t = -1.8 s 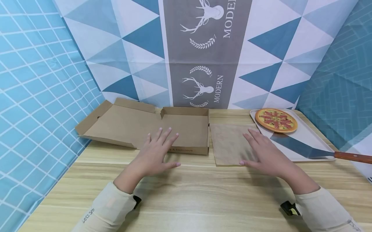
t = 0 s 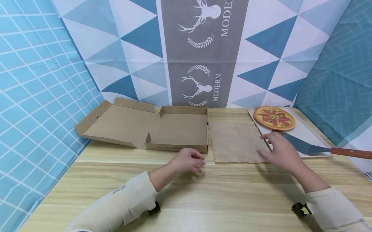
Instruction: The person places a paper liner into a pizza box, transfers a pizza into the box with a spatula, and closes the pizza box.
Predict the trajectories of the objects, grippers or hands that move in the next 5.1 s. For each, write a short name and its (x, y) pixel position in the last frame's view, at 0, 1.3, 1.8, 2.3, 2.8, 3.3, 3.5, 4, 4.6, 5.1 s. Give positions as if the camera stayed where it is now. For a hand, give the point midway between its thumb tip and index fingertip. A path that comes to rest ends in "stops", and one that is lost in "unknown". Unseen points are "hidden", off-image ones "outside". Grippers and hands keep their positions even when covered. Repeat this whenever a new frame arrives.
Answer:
brown paper liner: (237, 142) (238, 140) (240, 139) (239, 134) (235, 134) (225, 128) (219, 125) (206, 118) (200, 115) (198, 120)
left hand: (202, 163) (217, 155) (225, 151) (225, 143) (217, 141) (201, 135) (193, 133) (178, 129) (168, 131) (160, 124)
right hand: (258, 146) (269, 140) (270, 139) (272, 138) (270, 135) (262, 134) (255, 133) (230, 130) (224, 126) (222, 128)

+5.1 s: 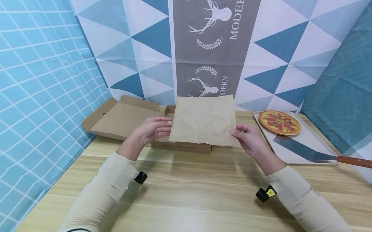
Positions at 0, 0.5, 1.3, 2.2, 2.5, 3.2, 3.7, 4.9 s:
brown paper liner: (204, 121) (200, 121) (196, 117) (184, 115) (181, 114) (181, 116) (183, 117) (189, 124)
left hand: (167, 123) (169, 119) (165, 114) (155, 109) (154, 109) (154, 108) (159, 107) (166, 115)
right hand: (228, 129) (225, 130) (226, 128) (213, 133) (210, 132) stops

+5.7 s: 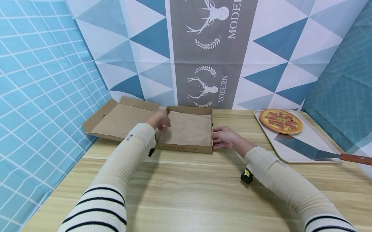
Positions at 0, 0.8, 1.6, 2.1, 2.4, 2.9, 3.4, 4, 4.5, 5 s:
metal spatula with wooden handle: (326, 155) (326, 155) (326, 155) (326, 155) (326, 155) (326, 155) (326, 155) (326, 155) (332, 157) (338, 160)
left hand: (165, 123) (171, 125) (171, 129) (182, 137) (191, 143) (204, 153) (219, 165) (228, 173) (229, 177) (229, 179)
right hand: (210, 134) (210, 133) (214, 128) (231, 140) (243, 144) (270, 148) (303, 152) (338, 153) unknown

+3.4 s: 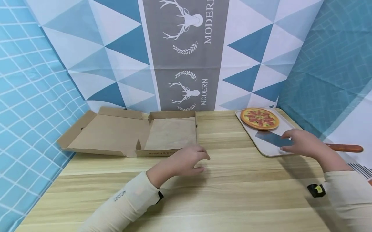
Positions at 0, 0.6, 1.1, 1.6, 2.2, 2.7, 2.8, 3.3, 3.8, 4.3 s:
metal spatula with wooden handle: (284, 142) (284, 142) (292, 146) (301, 150) (299, 153) (297, 154) (297, 154) (300, 154) stops
left hand: (204, 166) (212, 173) (214, 177) (214, 178) (216, 183) (221, 190) (223, 190) (235, 186) (245, 168) (255, 152)
right hand: (279, 146) (309, 144) unknown

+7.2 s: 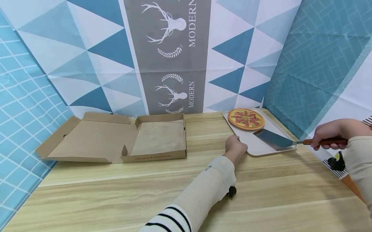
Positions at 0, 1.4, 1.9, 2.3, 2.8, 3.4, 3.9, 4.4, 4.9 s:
metal spatula with wooden handle: (292, 143) (272, 141) (267, 142) (267, 141) (265, 139) (262, 136) (259, 133) (256, 131) (257, 134)
right hand: (316, 150) (282, 151) (275, 151) (275, 151) (272, 149) (267, 144) (262, 140) (260, 140) (262, 143)

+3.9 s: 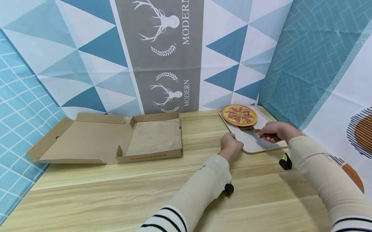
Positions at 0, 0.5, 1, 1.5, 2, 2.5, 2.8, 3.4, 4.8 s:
metal spatula with wooden handle: (254, 130) (251, 129) (252, 132) (256, 131) (257, 132) (257, 132) (255, 133) (249, 133) (224, 134)
small round pizza: (239, 115) (238, 113) (239, 115) (241, 113) (239, 116) (237, 116) (235, 116) (228, 117) (203, 120)
left hand: (237, 141) (236, 142) (236, 141) (236, 142) (237, 143) (235, 144) (233, 146) (232, 151) (213, 161)
right hand: (257, 137) (255, 137) (257, 141) (264, 141) (268, 144) (271, 145) (270, 146) (265, 146) (240, 146)

